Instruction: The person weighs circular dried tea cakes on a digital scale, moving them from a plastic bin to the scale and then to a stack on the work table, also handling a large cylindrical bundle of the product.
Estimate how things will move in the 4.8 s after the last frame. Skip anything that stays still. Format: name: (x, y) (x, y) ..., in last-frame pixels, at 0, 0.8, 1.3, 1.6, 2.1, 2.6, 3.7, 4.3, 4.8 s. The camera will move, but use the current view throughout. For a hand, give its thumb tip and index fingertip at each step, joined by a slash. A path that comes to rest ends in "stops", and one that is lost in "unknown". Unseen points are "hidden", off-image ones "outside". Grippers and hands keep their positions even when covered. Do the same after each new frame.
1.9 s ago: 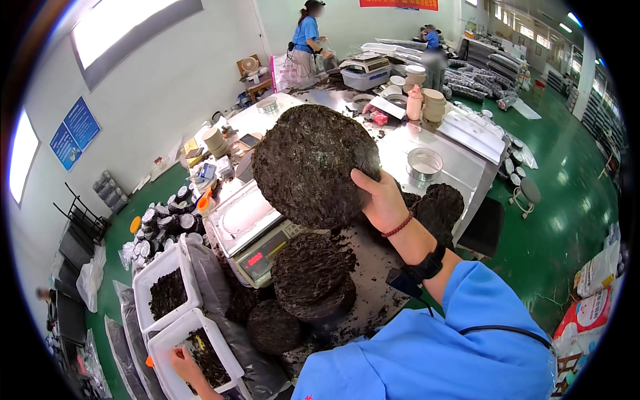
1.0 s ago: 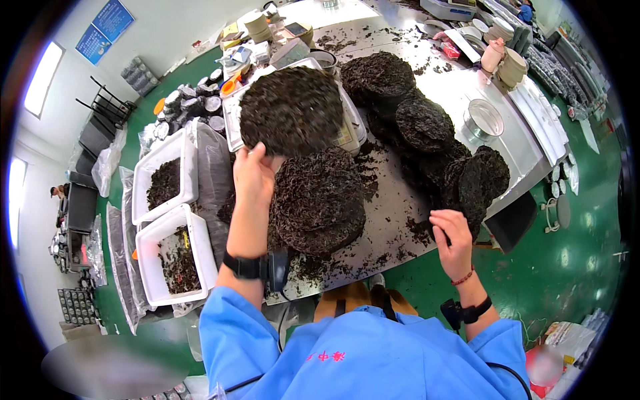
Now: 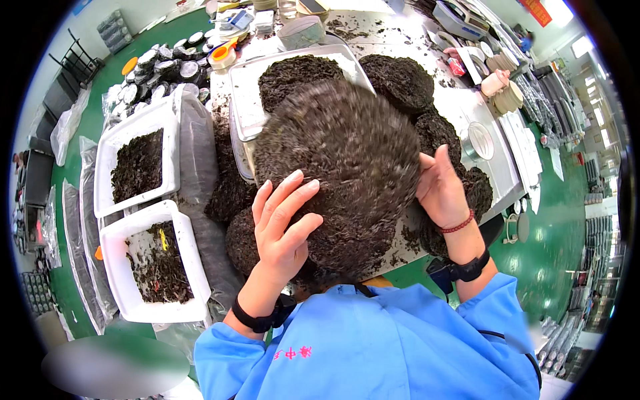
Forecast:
round dark dried tea cake: (338, 165) (307, 83) (306, 85) (306, 85) (306, 85) hidden hidden hidden hidden
round dark dried tea cake: hidden (344, 222) (343, 219) (340, 208) (326, 216) (306, 81) (308, 80) (486, 152) (469, 170)
left hand: (303, 216)/(315, 218) (321, 257)/(281, 235) (331, 249)/(291, 224) (309, 247)/(300, 224) (293, 254)/(306, 239) (329, 302)/(328, 297) (325, 293)/(317, 294) (317, 290)/(310, 290) (353, 286)/(344, 285)
right hand: (432, 148)/(406, 151) (345, 126)/(338, 108) (378, 202)/(378, 178) (386, 188)/(384, 161) (373, 174)/(359, 176) (356, 83)/(365, 82) (313, 123)/(306, 84) (467, 184)/(480, 159) (397, 224)/(400, 190)

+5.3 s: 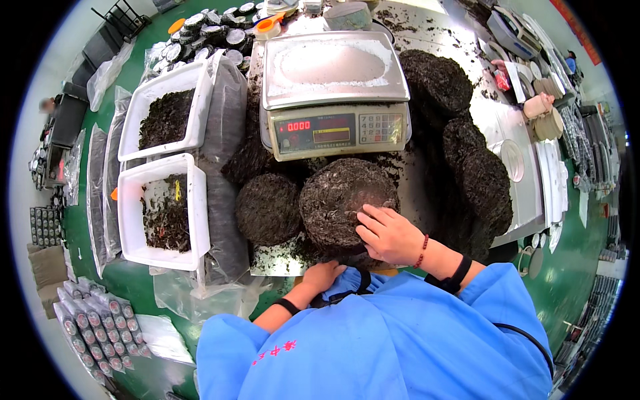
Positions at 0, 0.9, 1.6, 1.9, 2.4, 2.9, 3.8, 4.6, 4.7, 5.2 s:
round dark dried tea cake: (348, 202) (355, 71) (355, 71) (355, 71) (355, 71) hidden hidden hidden hidden hidden
round dark dried tea cake: hidden (348, 205) (349, 196) (345, 193) (399, 47) (356, 71) (356, 71) (356, 71) hidden hidden
round dark dried tea cake: hidden hidden hidden hidden (350, 204) (350, 204) (322, 171) (371, 35) (353, 66) (355, 68)
left hand: (343, 268)/(335, 268) (285, 242)/(279, 235) (325, 218)/(293, 185) (298, 228)/(306, 209) (294, 221)/(284, 194) (332, 225)/(301, 192) (284, 212)/(284, 195) (293, 219)/(291, 206) (300, 220)/(297, 206) (330, 227)/(293, 195)
right hand: (371, 242)/(362, 225) (403, 119)/(403, 114) (390, 192)/(392, 174) (402, 165)/(398, 158) (429, 92)/(430, 78) (389, 163)/(391, 144) (399, 168)/(394, 162) (407, 78)/(401, 55) (392, 100)/(386, 79) (387, 210)/(392, 193)

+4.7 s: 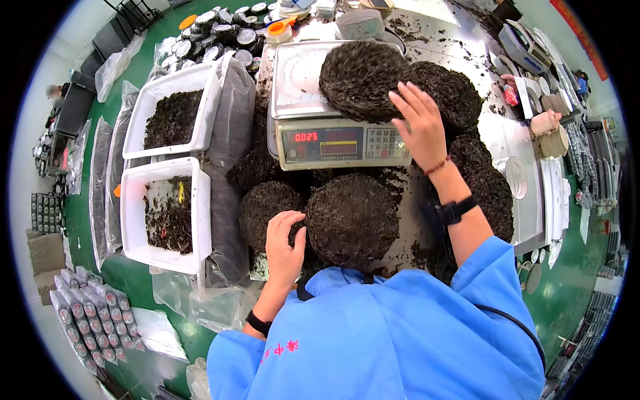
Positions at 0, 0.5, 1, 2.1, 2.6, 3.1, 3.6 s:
left hand: (303, 231)/(301, 218) (332, 238)/(297, 204) (336, 240)/(306, 212) (291, 182)/(277, 165) (285, 176)/(276, 170) (227, 125)/(224, 120) (194, 139)/(199, 134)
right hand: (402, 116)/(397, 95) (390, 225)/(396, 208) (390, 196)/(402, 171) (379, 205)/(374, 184) (383, 200)/(380, 180) (398, 197)/(394, 180) (385, 190)/(384, 175)

